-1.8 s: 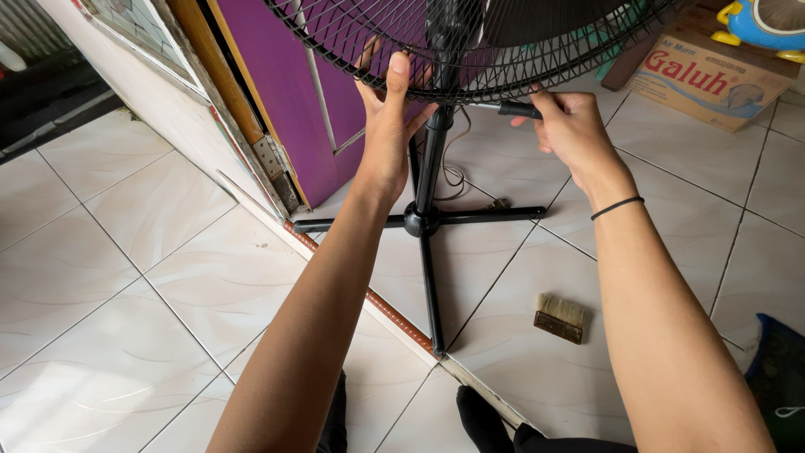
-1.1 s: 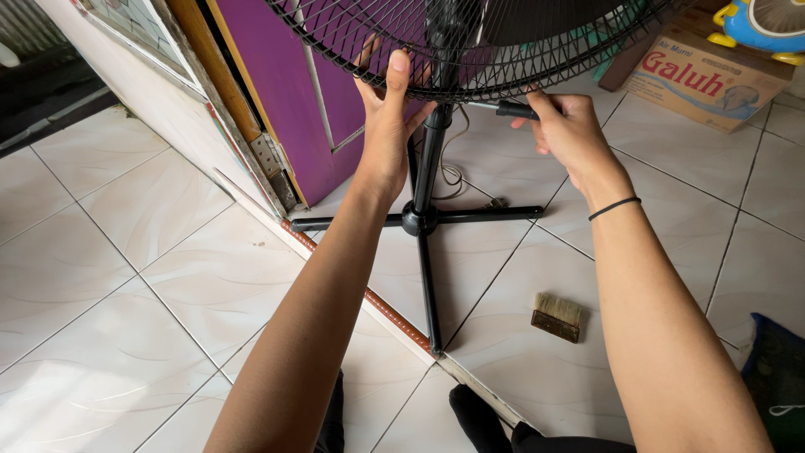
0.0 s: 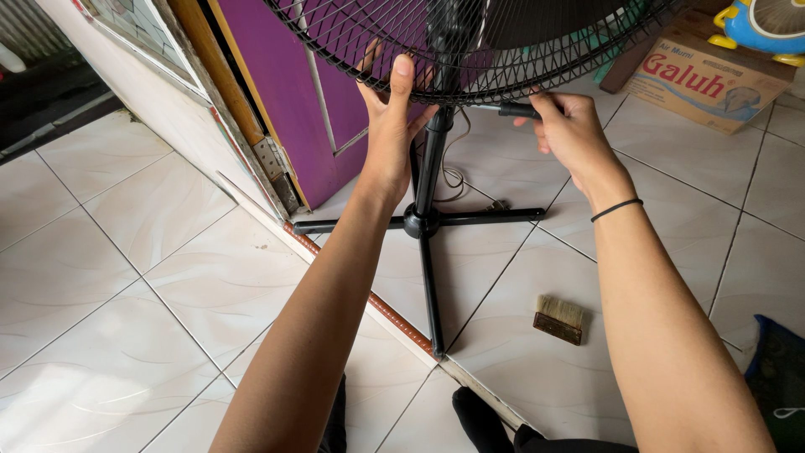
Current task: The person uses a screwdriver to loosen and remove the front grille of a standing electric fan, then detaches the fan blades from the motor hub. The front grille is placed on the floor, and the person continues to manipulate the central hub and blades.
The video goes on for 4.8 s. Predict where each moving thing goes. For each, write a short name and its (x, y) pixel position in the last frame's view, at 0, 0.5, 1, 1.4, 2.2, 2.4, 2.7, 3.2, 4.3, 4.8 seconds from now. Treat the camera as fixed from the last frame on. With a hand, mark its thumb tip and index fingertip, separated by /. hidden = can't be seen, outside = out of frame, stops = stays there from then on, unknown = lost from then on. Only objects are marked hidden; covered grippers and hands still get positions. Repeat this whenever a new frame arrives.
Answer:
right hand: (530, 94)/(522, 121) (530, 94)/(531, 111) (531, 97)/(528, 104) (527, 95)/(522, 114) (527, 101)/(528, 112) (528, 96)/(533, 115) (531, 95)/(522, 122) (527, 95)/(531, 112) (525, 95)/(530, 114) (531, 95)/(524, 122)

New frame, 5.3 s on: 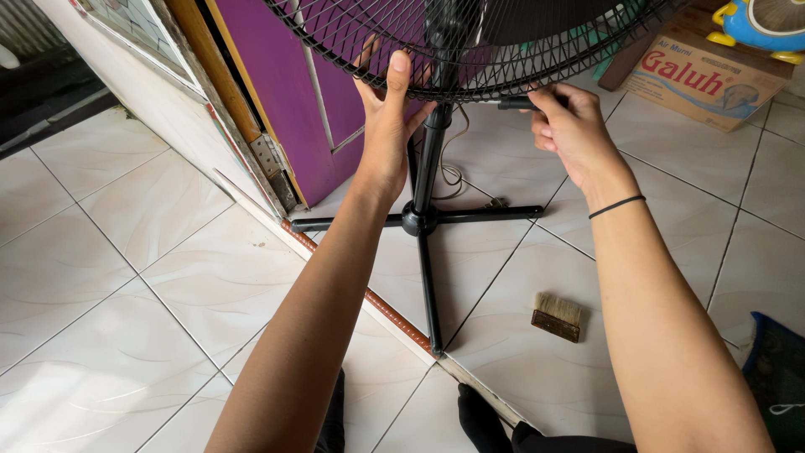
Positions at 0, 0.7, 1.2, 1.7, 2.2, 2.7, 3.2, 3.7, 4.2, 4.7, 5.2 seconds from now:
right hand: (529, 87)/(529, 110) (535, 91)/(529, 116) (537, 87)/(548, 103) (538, 87)/(532, 113) (534, 91)/(528, 105) (528, 94)/(532, 101) (531, 89)/(524, 120) (527, 93)/(525, 101) (522, 92)/(526, 112) (534, 92)/(523, 106) (527, 99)/(528, 101)

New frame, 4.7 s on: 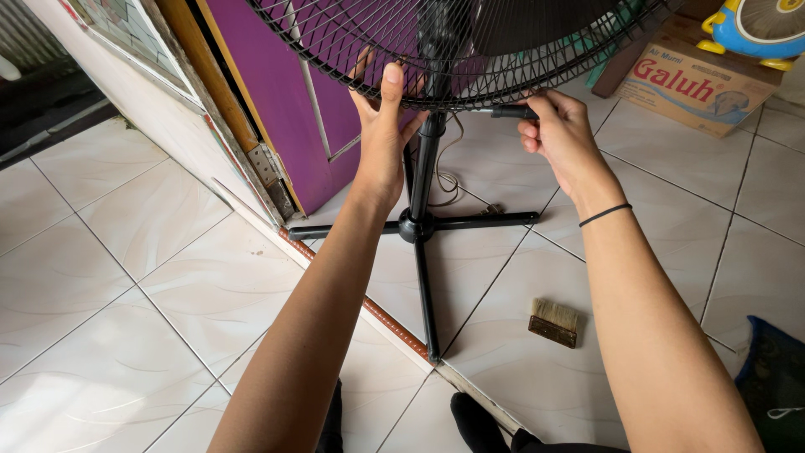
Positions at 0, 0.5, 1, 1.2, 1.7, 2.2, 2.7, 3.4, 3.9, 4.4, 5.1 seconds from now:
right hand: (529, 98)/(519, 112) (522, 105)/(524, 108) (527, 94)/(518, 114) (522, 102)/(519, 108) (524, 98)/(526, 114) (522, 95)/(520, 118) (530, 98)/(526, 121) (530, 95)/(528, 126) (527, 98)/(524, 124) (531, 95)/(527, 127) (532, 92)/(528, 120)

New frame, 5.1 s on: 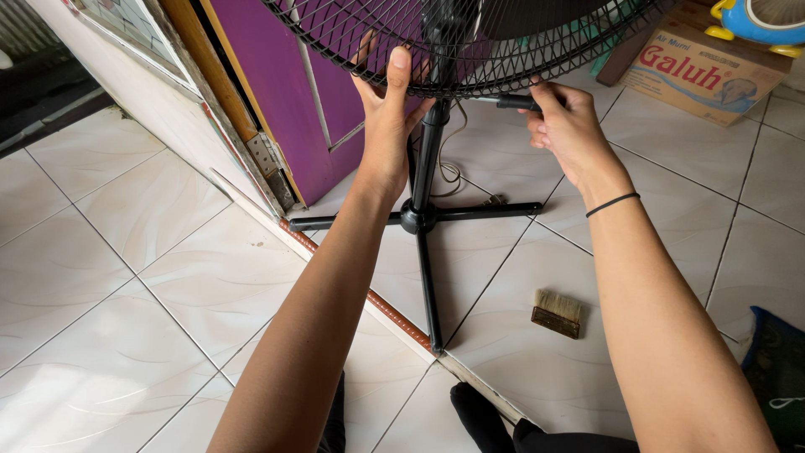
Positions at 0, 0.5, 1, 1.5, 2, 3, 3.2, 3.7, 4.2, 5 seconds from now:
left hand: (401, 56)/(353, 54) (398, 64)/(354, 55) (398, 63)/(352, 52) (397, 64)/(352, 51) (399, 60)/(352, 52) (412, 55)/(356, 48) (415, 58)/(364, 40) (413, 56)/(363, 38) (409, 56)/(368, 40) (404, 62)/(358, 40)
right hand: (534, 82)/(530, 111) (532, 81)/(532, 103) (530, 88)/(531, 98) (528, 85)/(529, 112) (531, 90)/(534, 100) (538, 76)/(542, 87) (542, 73)/(550, 91) (543, 81)/(543, 111) (533, 80)/(527, 111) (526, 88)/(533, 101)

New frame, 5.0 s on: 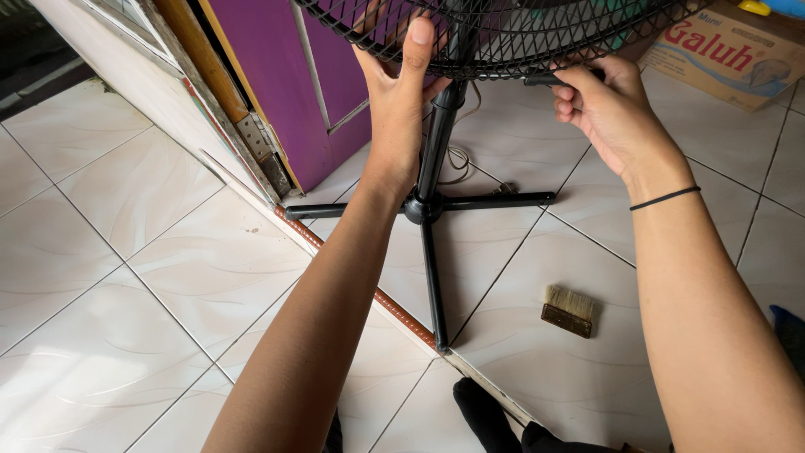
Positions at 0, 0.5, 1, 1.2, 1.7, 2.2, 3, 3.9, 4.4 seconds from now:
right hand: (556, 68)/(563, 83) (558, 66)/(570, 80) (564, 63)/(573, 79) (561, 60)/(577, 88) (560, 63)/(577, 95) (558, 64)/(566, 86) (558, 72)/(555, 82) (559, 57)/(566, 79) (560, 61)/(563, 79)

